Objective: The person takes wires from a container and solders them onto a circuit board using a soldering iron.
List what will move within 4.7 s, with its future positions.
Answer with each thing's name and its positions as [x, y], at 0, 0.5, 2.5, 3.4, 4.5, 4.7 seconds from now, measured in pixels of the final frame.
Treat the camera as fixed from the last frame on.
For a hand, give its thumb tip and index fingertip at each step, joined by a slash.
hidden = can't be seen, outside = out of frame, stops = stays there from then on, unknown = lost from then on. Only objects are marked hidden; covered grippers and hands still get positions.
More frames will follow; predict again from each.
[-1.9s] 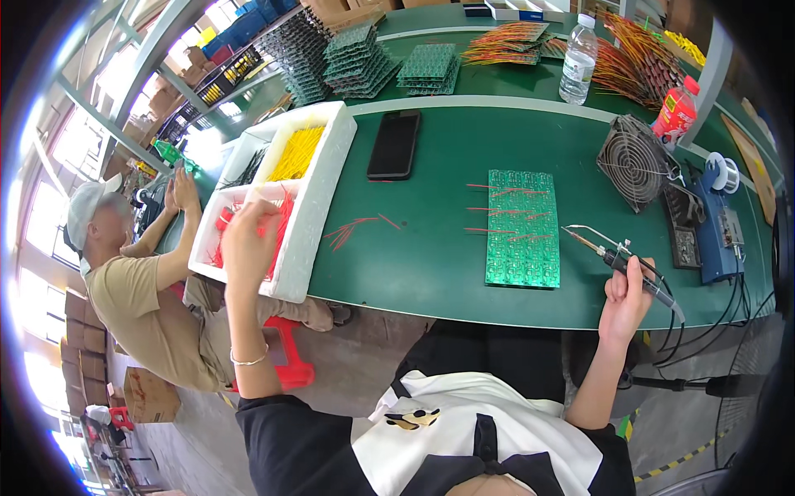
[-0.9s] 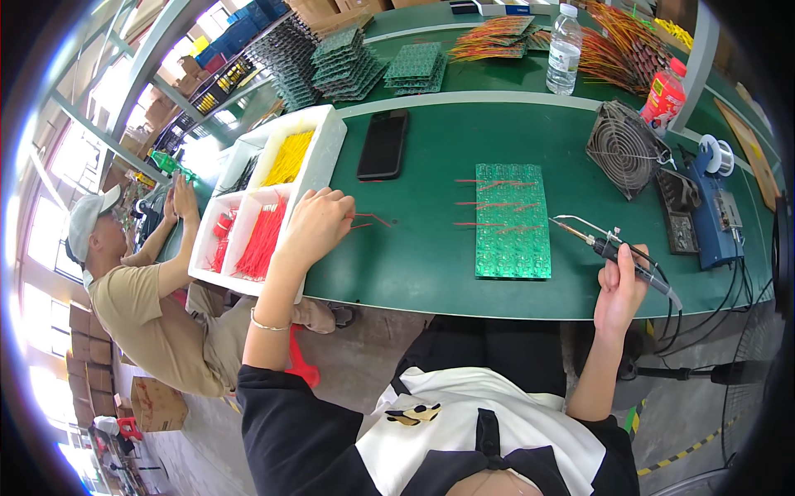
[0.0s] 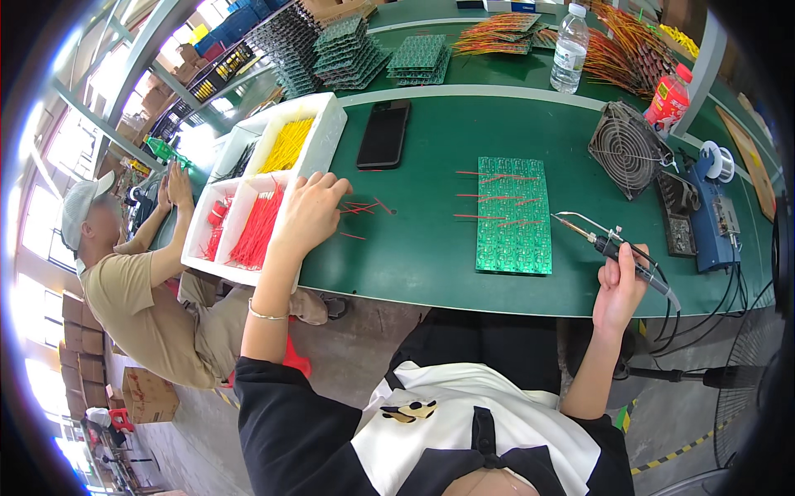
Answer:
small bunch of red wires: [356, 208] [361, 207] [343, 196] [357, 210] [351, 220] [360, 222]
left hand: [336, 208]/[344, 195] [343, 209]/[343, 204] [343, 201]/[340, 196] [348, 216]/[344, 216] [339, 222]/[337, 220] [348, 224]/[347, 220]

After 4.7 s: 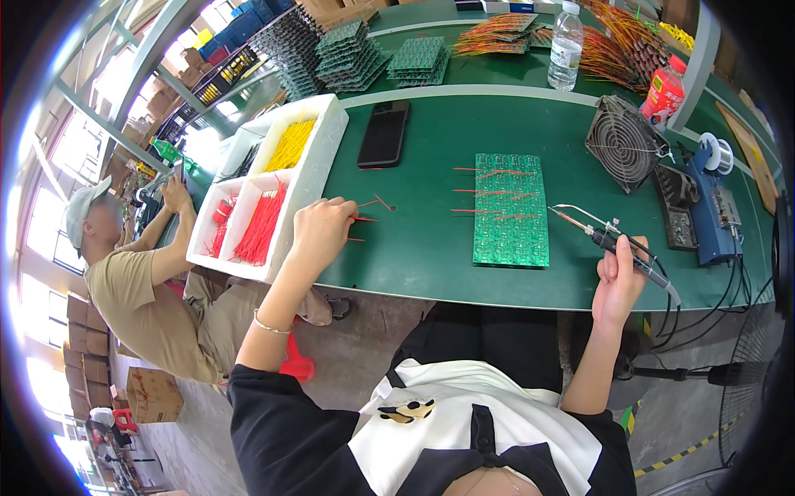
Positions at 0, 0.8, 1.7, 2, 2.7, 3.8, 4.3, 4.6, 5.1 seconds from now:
small bunch of red wires: [361, 219] [374, 213] [377, 204] [377, 204] [377, 204] [382, 207] [386, 207] [373, 195] [362, 197]
left hand: [349, 221]/[349, 217] [360, 215]/[367, 193] [354, 183]/[370, 172] [354, 183]/[369, 172] [346, 198]/[365, 187] [361, 214]/[374, 197] [375, 208]/[376, 204] [369, 205]/[369, 202] [360, 196]/[358, 186]

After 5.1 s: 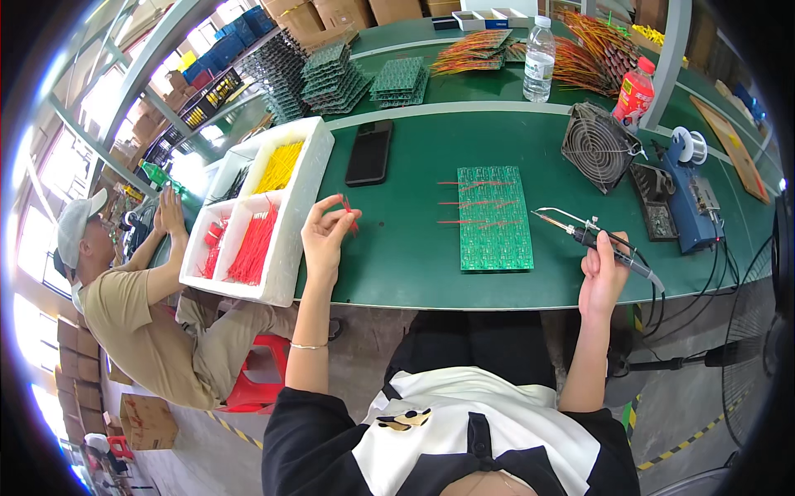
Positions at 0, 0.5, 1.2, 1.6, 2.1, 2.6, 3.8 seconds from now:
small bunch of red wires: [350, 215] [362, 235] [365, 233] [365, 243] [382, 248] [366, 242] [358, 243]
left hand: [349, 214]/[346, 204] [356, 232]/[357, 224] [368, 237]/[366, 229] [366, 247]/[365, 243] [381, 252]/[375, 252] [364, 226]/[366, 229] [350, 221]/[358, 256]

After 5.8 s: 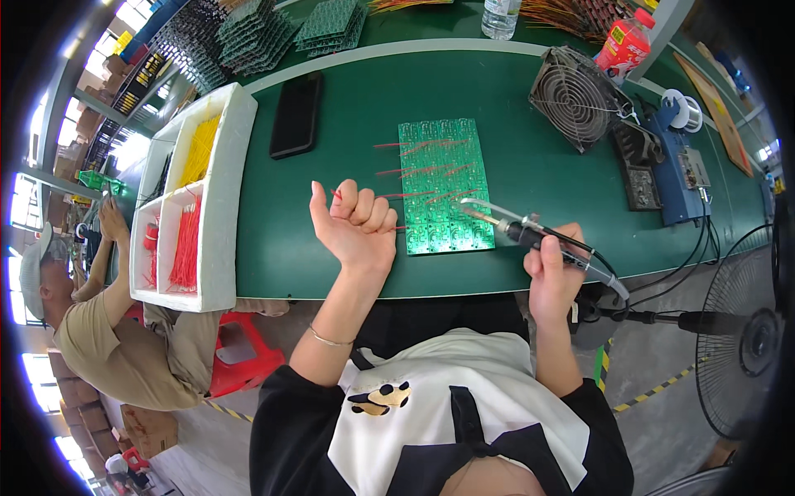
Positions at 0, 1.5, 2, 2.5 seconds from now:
soldering iron: [529, 236] [493, 250] stops
right hand: [547, 233]/[551, 240] [499, 248]/[514, 253] stops

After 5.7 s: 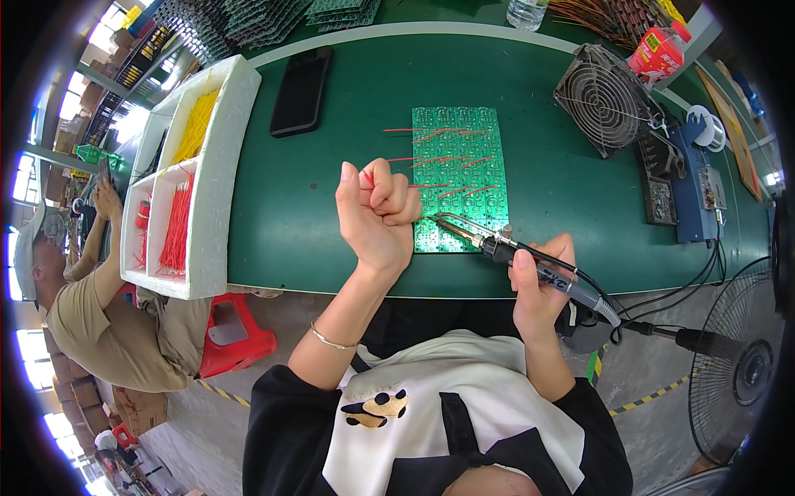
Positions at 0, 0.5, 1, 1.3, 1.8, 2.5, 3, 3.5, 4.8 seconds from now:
soldering iron: [506, 250] [513, 252] [533, 245] [553, 239] [545, 242] [545, 243] [545, 243] [541, 243] [531, 251]
small bunch of red wires: [369, 179] [359, 177] [350, 176] [300, 168] [403, 211] [384, 191] [440, 200] [427, 221] [423, 230]
single red wire: [424, 217] [417, 218] [412, 218] [407, 220] [407, 220] [407, 220] hidden hidden hidden
right hand: [518, 251]/[536, 261] [526, 251]/[540, 262] [552, 245]/[560, 255] [574, 239]/[577, 250] [566, 240]/[574, 252] unknown

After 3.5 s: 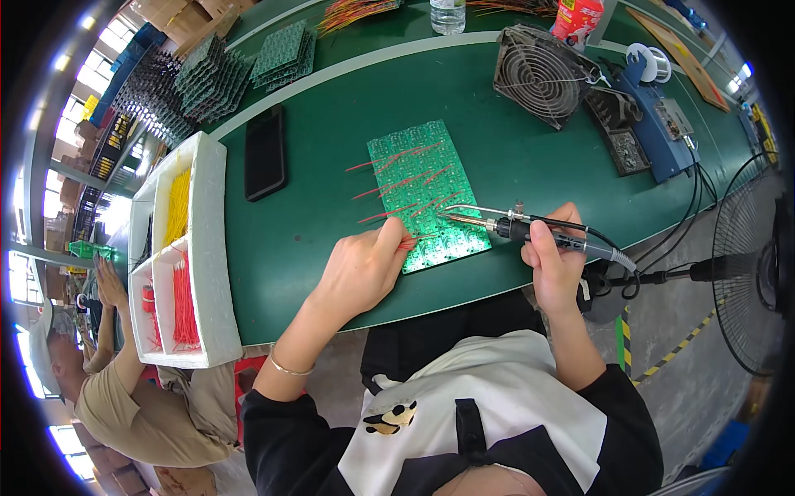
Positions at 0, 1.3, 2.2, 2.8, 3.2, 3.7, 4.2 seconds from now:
soldering iron: [518, 231] [511, 242] [508, 242] [511, 240] [510, 240] [520, 237] [550, 220]
small bunch of red wires: [407, 243] [407, 252] [408, 254] [406, 254] [407, 254] [407, 255] [376, 250]
left hand: [408, 245]/[397, 243] [398, 253]/[394, 252] [400, 252]/[392, 253] [392, 253]/[391, 251] [396, 254]/[393, 253] [396, 254]/[393, 253] [368, 253]/[365, 246]
right hand: [535, 222]/[549, 233] [527, 231]/[541, 240] [523, 232]/[540, 241] [529, 227]/[542, 239] [524, 229]/[542, 241] [536, 225]/[548, 237] [569, 211]/[575, 228]

